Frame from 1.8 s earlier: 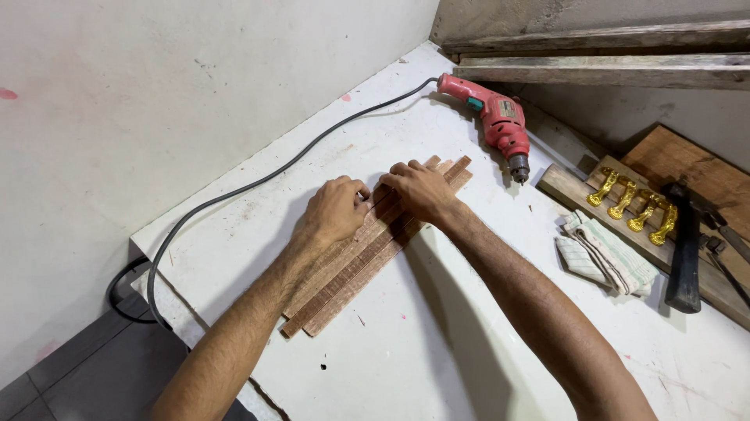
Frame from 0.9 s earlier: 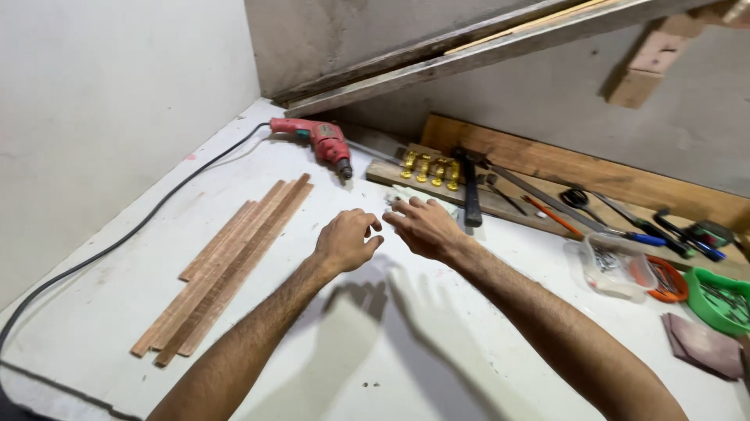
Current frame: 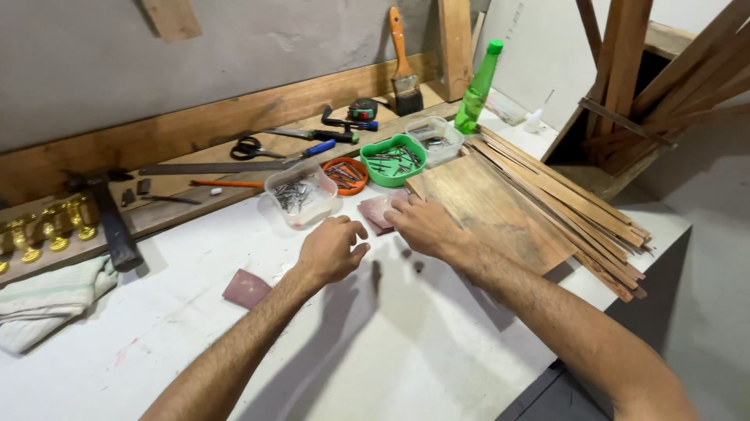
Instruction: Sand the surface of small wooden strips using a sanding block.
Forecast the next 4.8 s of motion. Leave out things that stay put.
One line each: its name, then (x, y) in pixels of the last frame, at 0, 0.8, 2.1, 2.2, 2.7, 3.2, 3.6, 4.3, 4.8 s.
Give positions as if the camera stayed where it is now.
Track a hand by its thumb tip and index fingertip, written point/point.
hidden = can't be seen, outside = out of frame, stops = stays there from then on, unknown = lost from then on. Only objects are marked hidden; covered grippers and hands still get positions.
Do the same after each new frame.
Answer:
pile of thin wooden strips: (560, 210) (561, 180) (564, 183) (564, 184) (564, 184) (561, 186) (561, 186) (559, 193) (557, 191)
left hand: (366, 248)/(362, 241) (520, 191)/(515, 183) (526, 180)/(514, 183) (526, 179)/(514, 182) (524, 182)/(519, 181) (525, 180)/(520, 180) (525, 179)/(517, 182) (526, 181)/(520, 179) (526, 180)/(520, 175)
right hand: (407, 226)/(391, 216) (535, 188)/(543, 178) (549, 180)/(549, 176) (547, 180)/(549, 175) (544, 180)/(546, 177) (542, 184)/(547, 184) (545, 172)/(544, 175) (562, 175)/(565, 170) (555, 180)/(562, 177)

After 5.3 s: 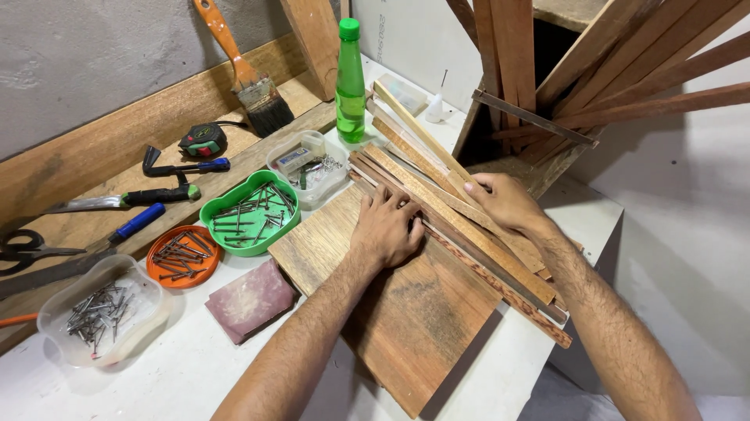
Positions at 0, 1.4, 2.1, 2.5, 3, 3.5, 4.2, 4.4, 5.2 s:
short light-brown wooden strip: hidden hidden (408, 227) (224, 360) outside outside outside outside outside
pile of thin wooden strips: (464, 220) (467, 226) outside stops
long pale wooden strip: (451, 166) (448, 234) stops
left hand: (418, 223)/(414, 208) (426, 229)/(423, 207) (374, 245)/(373, 212) (206, 381)/(193, 363) outside outside outside outside outside
right hand: (467, 186)/(464, 193) (466, 192)/(467, 170) (429, 248)/(435, 217) (269, 363)/(265, 327) outside outside outside outside outside

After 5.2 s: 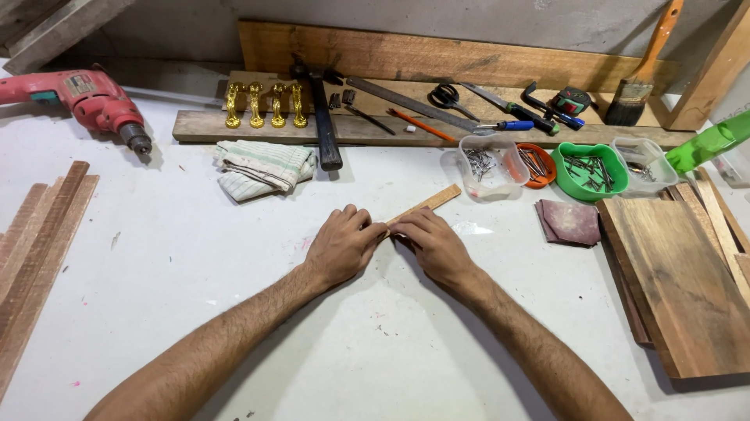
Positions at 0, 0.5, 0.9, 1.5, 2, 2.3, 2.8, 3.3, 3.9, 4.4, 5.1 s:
short light-brown wooden strip: (368, 236) (374, 234) (376, 231) (387, 230) (392, 228) stops
small folded maroon sandpaper: (401, 236) (416, 229) (421, 225) (432, 205) (430, 208) (431, 207) (439, 202) (437, 205) (438, 206) (436, 207) (450, 194)
left hand: (383, 239)/(382, 231) (378, 240)/(391, 226) (383, 239)/(390, 226) (388, 224)/(387, 226) (401, 210)/(396, 213) (398, 216)/(397, 219) (400, 219)/(400, 222) (404, 222)/(401, 220) (394, 222)/(406, 221) stops
right hand: (403, 235)/(393, 229) (417, 230)/(408, 223) (425, 228)/(414, 216) (432, 207)/(428, 198) (437, 209)/(431, 197) (436, 207)/(430, 196) (446, 202)/(444, 192) (444, 207)/(443, 198) (452, 208)/(444, 198) (450, 207)/(447, 197) (454, 194)/(457, 190)

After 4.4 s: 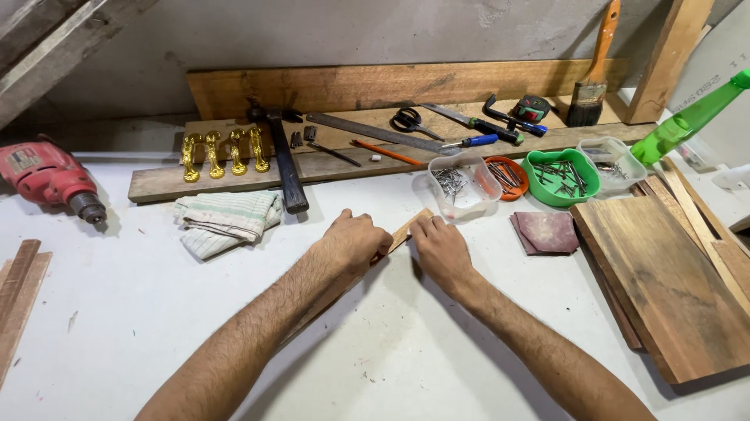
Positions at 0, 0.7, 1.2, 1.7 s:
small folded maroon sandpaper: (411, 235) (423, 220) (413, 223) (414, 226)
left hand: (368, 262)/(379, 259) (367, 260)/(379, 259) (364, 266)/(378, 261) (367, 255)/(364, 253)
right hand: (424, 235)/(419, 224) (426, 220)/(429, 216) (416, 223)/(421, 219) (424, 232)/(417, 226)

